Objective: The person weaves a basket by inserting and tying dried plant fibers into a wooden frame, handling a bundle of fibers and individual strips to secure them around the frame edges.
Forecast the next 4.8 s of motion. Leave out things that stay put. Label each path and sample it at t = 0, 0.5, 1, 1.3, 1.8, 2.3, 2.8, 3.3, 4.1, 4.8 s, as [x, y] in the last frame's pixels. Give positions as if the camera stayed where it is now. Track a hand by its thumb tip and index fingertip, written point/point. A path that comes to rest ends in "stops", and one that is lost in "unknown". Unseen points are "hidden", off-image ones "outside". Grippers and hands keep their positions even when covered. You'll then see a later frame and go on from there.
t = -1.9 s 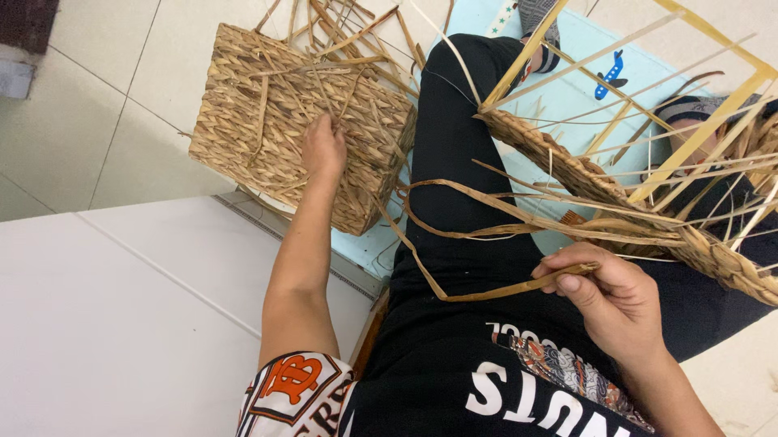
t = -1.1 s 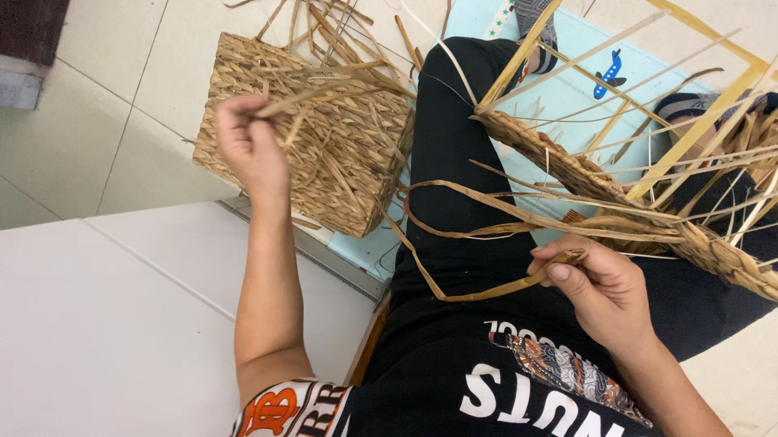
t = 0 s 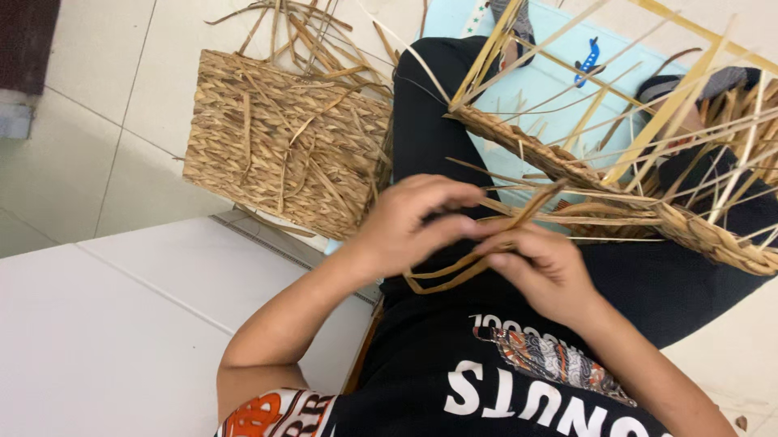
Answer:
basket frame with partly woven base: [632, 134] [632, 134] [632, 134] [632, 134] [617, 127] [615, 128] [613, 125] [613, 121] [612, 128] [604, 128]
dried fiber weaving strips: [468, 261] [527, 231] [558, 236] [513, 196] [486, 185] [484, 184] [509, 170] [488, 161] [509, 176] [505, 210]
left hand: [458, 220]/[460, 204] [523, 228]/[524, 220] [559, 246]/[564, 230] [572, 213]/[579, 204] [595, 205]/[600, 199] [608, 204]/[616, 195] [574, 251]/[578, 208] [594, 176]/[594, 170] [566, 245]/[579, 233] [604, 228]/[618, 219]
right hand: [500, 259]/[490, 250] [548, 233]/[562, 221] [576, 242]/[576, 230] [677, 231]/[671, 223] [618, 218]/[623, 207] [629, 222]/[629, 209] [642, 190]/[639, 195] [652, 194]/[656, 196] [610, 199]/[622, 192] [596, 194]/[604, 189]

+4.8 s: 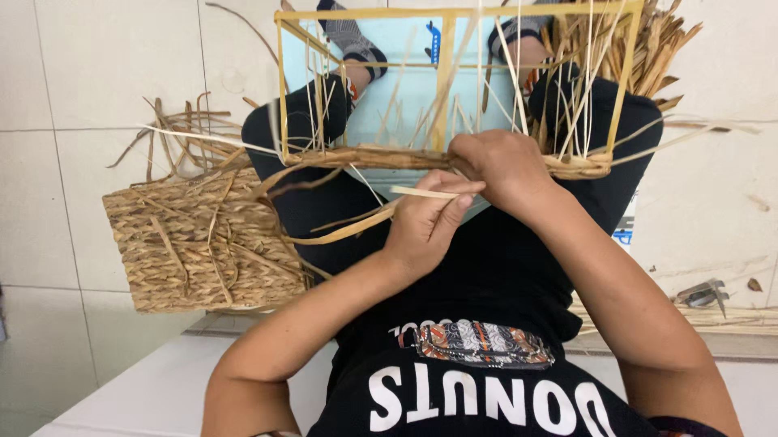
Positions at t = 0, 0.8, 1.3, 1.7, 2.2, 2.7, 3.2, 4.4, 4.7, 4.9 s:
dried fiber weaving strips: [383, 215] [436, 200] [451, 183] [450, 183] [335, 185] [439, 185] [437, 160] [356, 110] [362, 93] [385, 83]
left hand: [460, 197]/[472, 182] [447, 199]/[435, 170] [437, 203]/[442, 182] [436, 205]/[442, 182] [410, 158]/[416, 144] [419, 196]/[422, 183] [423, 150]/[421, 148] [436, 171]/[443, 162] [445, 125]/[442, 120] [456, 115]/[450, 105]
right hand: [460, 162]/[463, 155] [467, 143]/[471, 144] [466, 140]/[472, 145] [464, 141]/[473, 146] [465, 144]/[471, 146] [468, 143]/[472, 143] [468, 149]/[477, 144] [449, 156]/[456, 140] [447, 151]/[466, 147] [461, 142]/[470, 140]

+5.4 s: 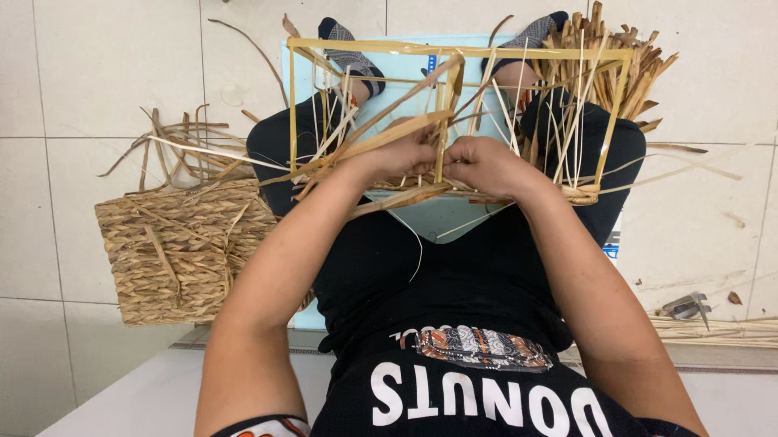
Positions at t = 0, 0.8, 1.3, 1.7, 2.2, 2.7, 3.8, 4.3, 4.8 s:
basket frame with partly woven base: [452, 121] [456, 124] [458, 123] [458, 123] [460, 112] [479, 114] [484, 126] [484, 121] [480, 119]
dried fiber weaving strips: [389, 131] [453, 130] [425, 152] [359, 261] [317, 193] [373, 201] [369, 211] [360, 214] [386, 194]
left hand: [435, 159]/[441, 141] [434, 229]/[432, 215] [429, 233]/[430, 219] [404, 202]/[404, 200] [179, 216]/[185, 215] [277, 198]/[269, 184] [454, 191]/[456, 180] [438, 182]/[444, 168] [348, 232]/[352, 193]
right hand: [443, 174]/[443, 170] [451, 159]/[465, 166] [383, 233]/[378, 217] [291, 428]/[263, 419] [473, 153]/[477, 135] [471, 149]/[479, 131] [479, 160]/[486, 150] [480, 159]/[492, 143] [460, 186]/[462, 176]

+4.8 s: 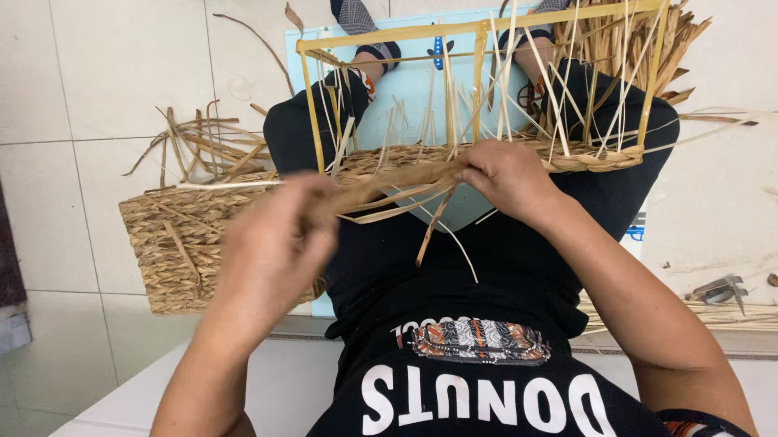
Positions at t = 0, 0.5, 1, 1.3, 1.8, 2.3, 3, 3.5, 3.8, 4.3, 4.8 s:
dried fiber weaving strips: [377, 188] [387, 174] [400, 210] [407, 235] [349, 205] [351, 220] [379, 200] [332, 205] [407, 181] [374, 193] [369, 226]
left hand: [332, 231]/[334, 191] [424, 219]/[431, 203] [470, 174]/[468, 167] [442, 179]/[441, 175] [439, 205]/[441, 183] [427, 203]/[425, 187] [447, 209]/[437, 213] [403, 166]/[402, 161] [392, 186]/[388, 172] [420, 203]/[422, 188] [417, 172]/[417, 169]
right hand: [458, 175]/[460, 165] [463, 172]/[470, 163] [476, 181]/[468, 171] [470, 182]/[462, 169] [460, 179]/[451, 166] [459, 159]/[450, 154] [453, 161]/[456, 164] [457, 155]/[464, 147] [432, 181]/[432, 169] [445, 179]/[448, 169] [451, 188]/[447, 176]

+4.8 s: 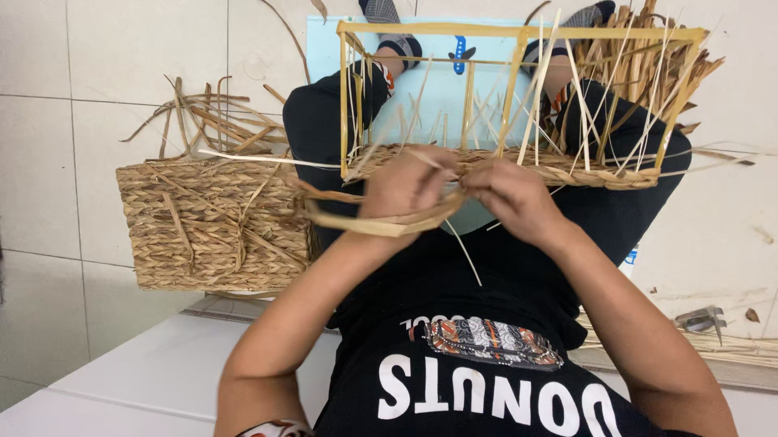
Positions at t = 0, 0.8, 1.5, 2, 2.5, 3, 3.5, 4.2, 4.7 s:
dried fiber weaving strips: [389, 225] [352, 202] [369, 197] [411, 182] [363, 198] [376, 252] [350, 196] [373, 186] [370, 186]
left hand: [444, 175]/[444, 172] [423, 181]/[425, 170] [421, 202]/[430, 187] [400, 189]/[407, 175] [424, 217]/[430, 191] [412, 200]/[414, 191] [416, 196]/[417, 175] [419, 220]/[422, 196] [425, 200]/[423, 195]
right hand: [473, 195]/[470, 183] [460, 188]/[453, 178] [460, 160]/[458, 157] [435, 186]/[439, 172] [446, 185]/[443, 173] [449, 194]/[442, 179] [438, 190]/[430, 176] [436, 160]/[430, 157] [436, 162]/[432, 159]

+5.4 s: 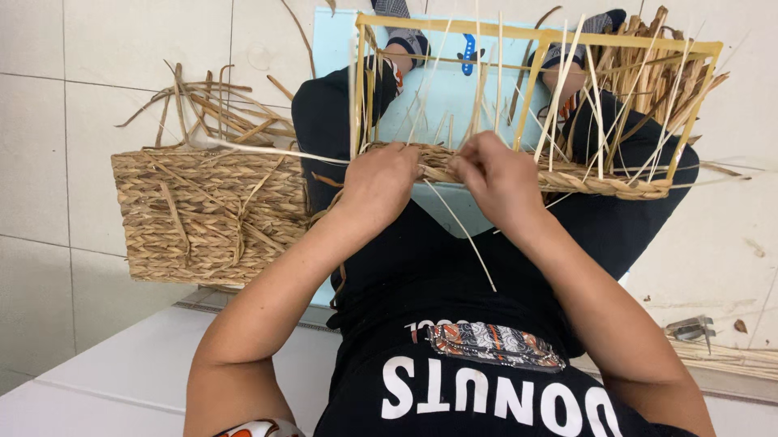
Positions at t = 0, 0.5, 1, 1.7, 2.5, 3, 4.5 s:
dried fiber weaving strips: [425, 164] [358, 160] [369, 165] [379, 186] [414, 209] [416, 210] [353, 195]
left hand: [415, 170]/[408, 165] [313, 171]/[296, 141] [400, 201]/[402, 179] [426, 208]/[433, 206] [422, 160]/[425, 147] [435, 161]/[427, 161] [427, 163]/[419, 170]
right hand: [449, 165]/[459, 159] [427, 178]/[434, 171] [431, 173]/[443, 168] [432, 183]/[428, 174] [434, 153]/[436, 155] [443, 114]/[450, 118] [404, 194]/[417, 194]

